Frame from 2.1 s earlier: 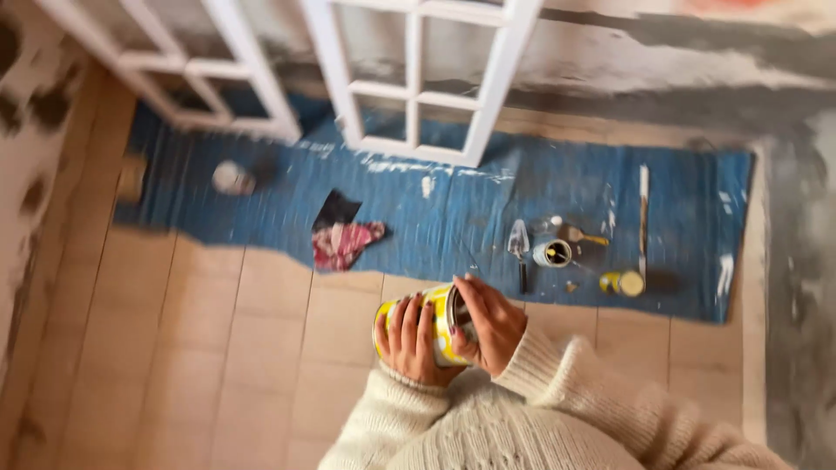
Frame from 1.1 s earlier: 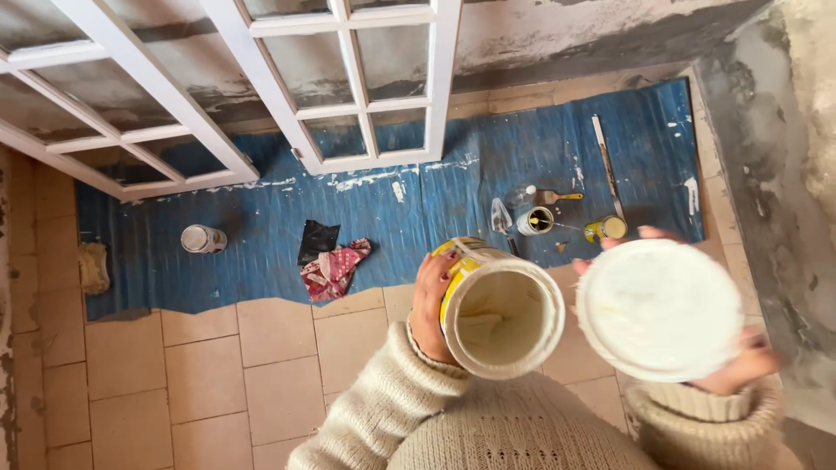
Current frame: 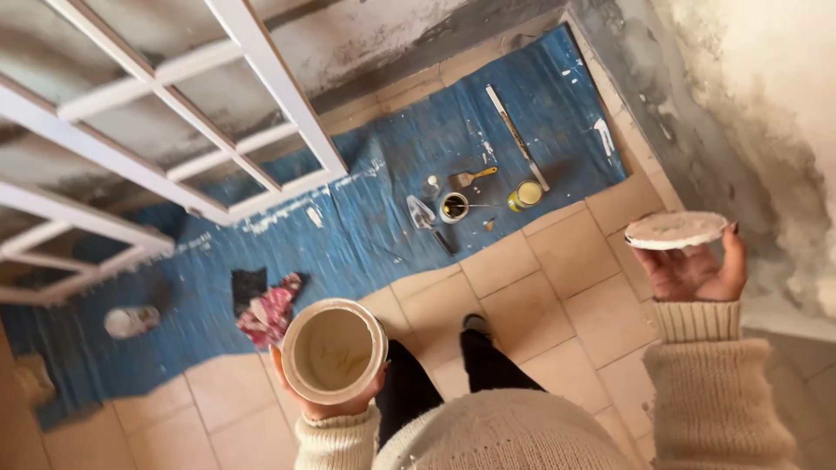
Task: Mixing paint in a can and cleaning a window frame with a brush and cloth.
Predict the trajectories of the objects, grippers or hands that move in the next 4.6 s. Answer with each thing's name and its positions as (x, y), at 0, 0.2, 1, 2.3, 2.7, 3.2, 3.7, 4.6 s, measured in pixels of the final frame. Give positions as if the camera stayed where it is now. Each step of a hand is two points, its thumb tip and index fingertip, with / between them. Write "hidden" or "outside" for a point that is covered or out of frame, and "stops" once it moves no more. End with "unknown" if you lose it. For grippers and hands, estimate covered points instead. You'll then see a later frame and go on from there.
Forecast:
yellow and white paint can: (334, 351) (358, 330) (346, 238) (388, 200) (362, 176) (371, 180) (370, 189) (375, 181)
round white paint can lid: (677, 230) (647, 219) (550, 209) (482, 199) stops
thin metal stirring stick: (483, 205) (483, 205) (483, 205) (483, 205) (483, 205) (462, 156) (445, 137) (455, 146)
left hand: (310, 365)/(358, 329) (311, 339)/(354, 300) (310, 235)/(338, 218) (358, 198)/(370, 185) (384, 181)/(344, 182) (390, 187)/(349, 180) (388, 195)/(366, 180) (393, 191)/(351, 177)
right hand: (739, 230)/(676, 210) (698, 209)/(654, 207) (566, 209)/(560, 211) (476, 208)/(499, 190) (497, 210)/(511, 198) (472, 165)/(472, 159) (470, 138)/(469, 144) (484, 144)/(485, 147)

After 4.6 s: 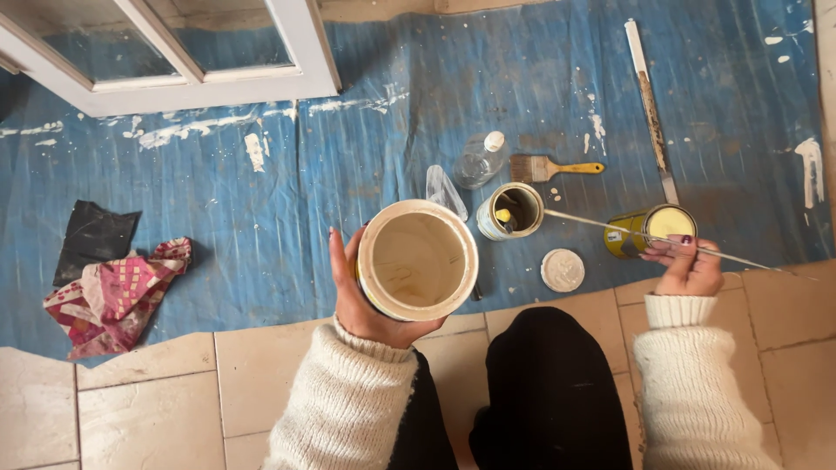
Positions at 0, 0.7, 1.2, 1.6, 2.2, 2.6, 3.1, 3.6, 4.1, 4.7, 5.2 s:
yellow and white paint can: (417, 261) (392, 258) (363, 273) (323, 359) (269, 360) (294, 333) (310, 329) (325, 321) (313, 324) (318, 325) (321, 324)
thin metal stirring stick: (664, 240) (669, 255) (668, 225) (633, 204) (381, 446) (364, 404) (359, 395) (370, 372) (379, 347) (355, 360) (350, 370)
left hand: (453, 303)/(348, 231) (435, 305)/(309, 240) (405, 317)/(295, 258) (353, 349)/(220, 332) (309, 350)/(158, 389) (326, 330)/(211, 331) (337, 323)/(241, 332) (343, 321)/(261, 324) (346, 323)/(244, 334) (246, 323)/(284, 286) (260, 319)/(299, 285)
right hand: (688, 236)/(677, 238) (677, 254)/(666, 249) (762, 252)/(742, 246) (788, 231)/(767, 235) (376, 391)/(374, 365) (358, 360)/(355, 347) (353, 363)/(345, 352) (349, 347)/(356, 332) (356, 342)/(351, 332) (333, 337)/(330, 323) (329, 341)/(329, 330)

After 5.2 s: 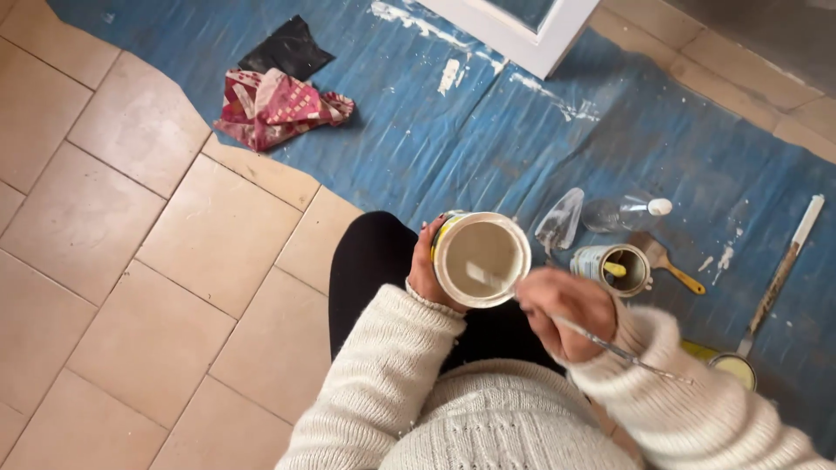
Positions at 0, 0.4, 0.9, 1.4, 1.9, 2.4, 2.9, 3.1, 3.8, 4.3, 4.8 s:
yellow and white paint can: (479, 258) (489, 258) (497, 255) (494, 257) (490, 261) (500, 267) (498, 270) (501, 274) (500, 270) (503, 275) (514, 266)
thin metal stirring stick: (581, 332) (584, 295) (596, 290) (579, 289) (561, 312) (584, 318) (588, 315) (583, 322) (592, 314) (609, 303) (584, 314)
left hand: (434, 220)/(483, 216) (461, 254)/(435, 211) (508, 275)/(454, 214) (454, 233)/(481, 220) (427, 226)/(466, 218) (443, 225)/(483, 219) (445, 224)/(487, 222) (458, 227)/(500, 228) (455, 223)/(495, 221) (465, 227)/(509, 233) (520, 292)/(480, 229)
right hand: (544, 291)/(542, 282) (553, 288)/(547, 278) (568, 279)/(559, 272) (559, 285)/(550, 275) (546, 290)/(548, 278) (556, 304)/(551, 293) (562, 309)/(555, 302) (563, 304)/(557, 295) (565, 304)/(557, 296) (569, 297)/(568, 289) (579, 304)/(573, 295)

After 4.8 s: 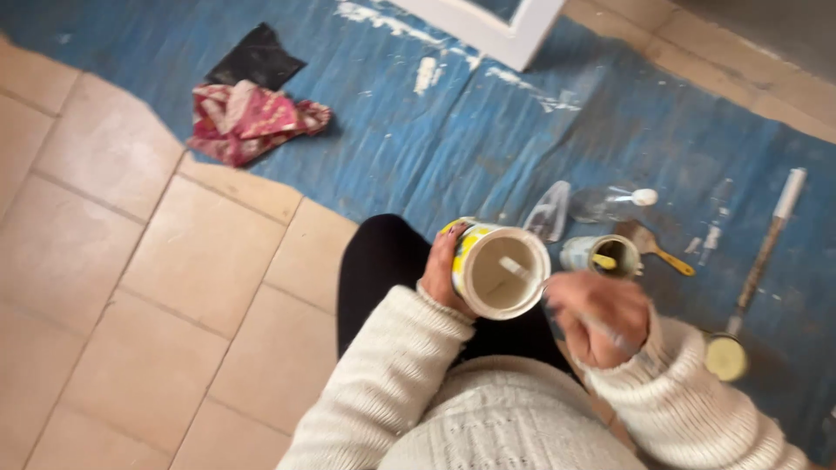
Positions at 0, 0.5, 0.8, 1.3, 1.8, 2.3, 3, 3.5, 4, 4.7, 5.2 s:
yellow and white paint can: (499, 269) (498, 269) (495, 274) (491, 272) (481, 281) (505, 255) (513, 170) stops
thin metal stirring stick: (575, 311) (598, 323) (611, 302) (591, 287) (627, 282) (653, 263) (566, 190) stops
yellow-handled paintbrush with pale bristles: (605, 262) (605, 262) (605, 262) (605, 262) (605, 262) (605, 262) (605, 262) (607, 268) (624, 264) (615, 258) (646, 289)
left hand: (510, 291)/(463, 232) (442, 227)/(479, 221) (437, 228)/(476, 221) (433, 226)/(475, 223) (418, 240)/(456, 231) (510, 303)/(444, 228) (495, 307)/(439, 230) (488, 302)/(457, 229) (484, 300)/(457, 232) (489, 306)/(470, 241) (502, 305)/(487, 240)
right hand: (569, 300)/(562, 292) (565, 294)/(560, 287) (566, 291)/(558, 282) (567, 290)/(555, 280) (561, 312)/(572, 260) (487, 288)/(533, 213) (495, 208)/(549, 177) (604, 270)/(609, 262) (636, 269)/(637, 267) (627, 264)/(627, 266) (688, 311)/(682, 309)

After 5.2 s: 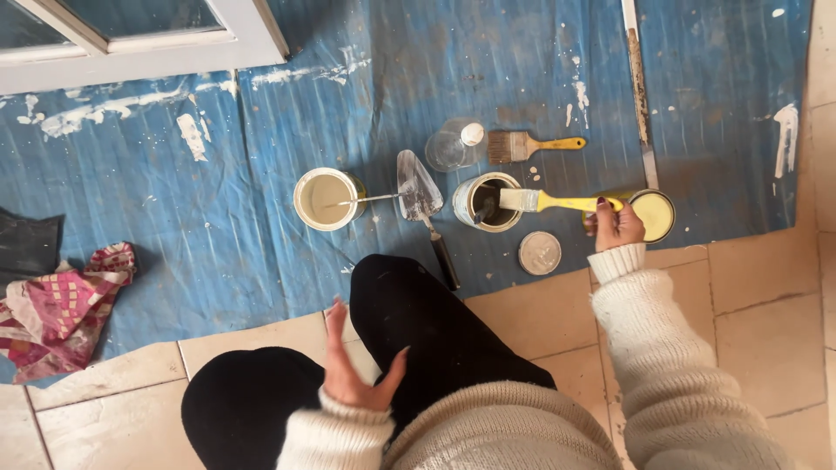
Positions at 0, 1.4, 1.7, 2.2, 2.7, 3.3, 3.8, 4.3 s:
yellow-handled paintbrush with pale bristles: (555, 202) (553, 223) (563, 222) (551, 220) (559, 223) (570, 220) (570, 232) (556, 213)
left hand: (403, 347)/(334, 308) (502, 247)/(486, 189) stops
right hand: (602, 202)/(598, 200) (565, 228)/(575, 221) (580, 226)/(589, 218) (570, 222)/(578, 213) (571, 228)/(569, 222) (581, 226)/(579, 218) (581, 238)/(578, 231) (566, 206)/(567, 206)

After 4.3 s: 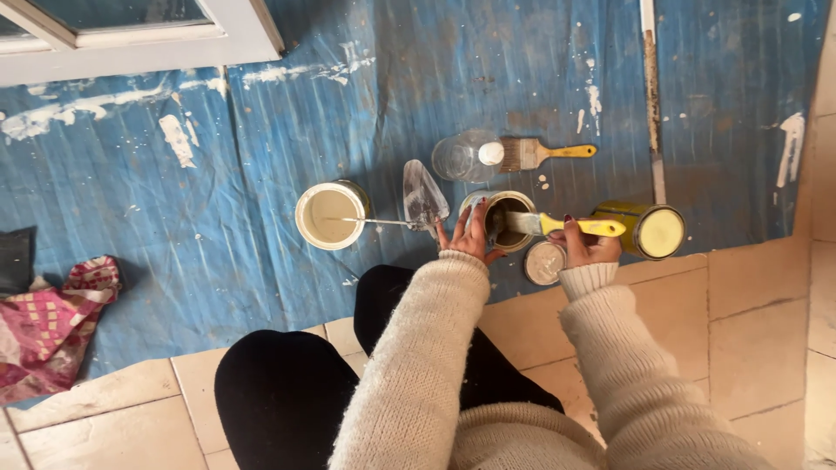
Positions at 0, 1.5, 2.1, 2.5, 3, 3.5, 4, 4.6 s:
yellow-handled paintbrush with pale bristles: (559, 226) (579, 236) (570, 242) (568, 219) (583, 223) (556, 229) (594, 232) (570, 211)
right hand: (571, 222)/(572, 221) (588, 238)/(599, 235) (578, 257)/(582, 247) (586, 212)/(589, 209) (601, 216)/(603, 213) (561, 235)/(566, 227) (594, 234)/(598, 225) (587, 202)/(586, 198)

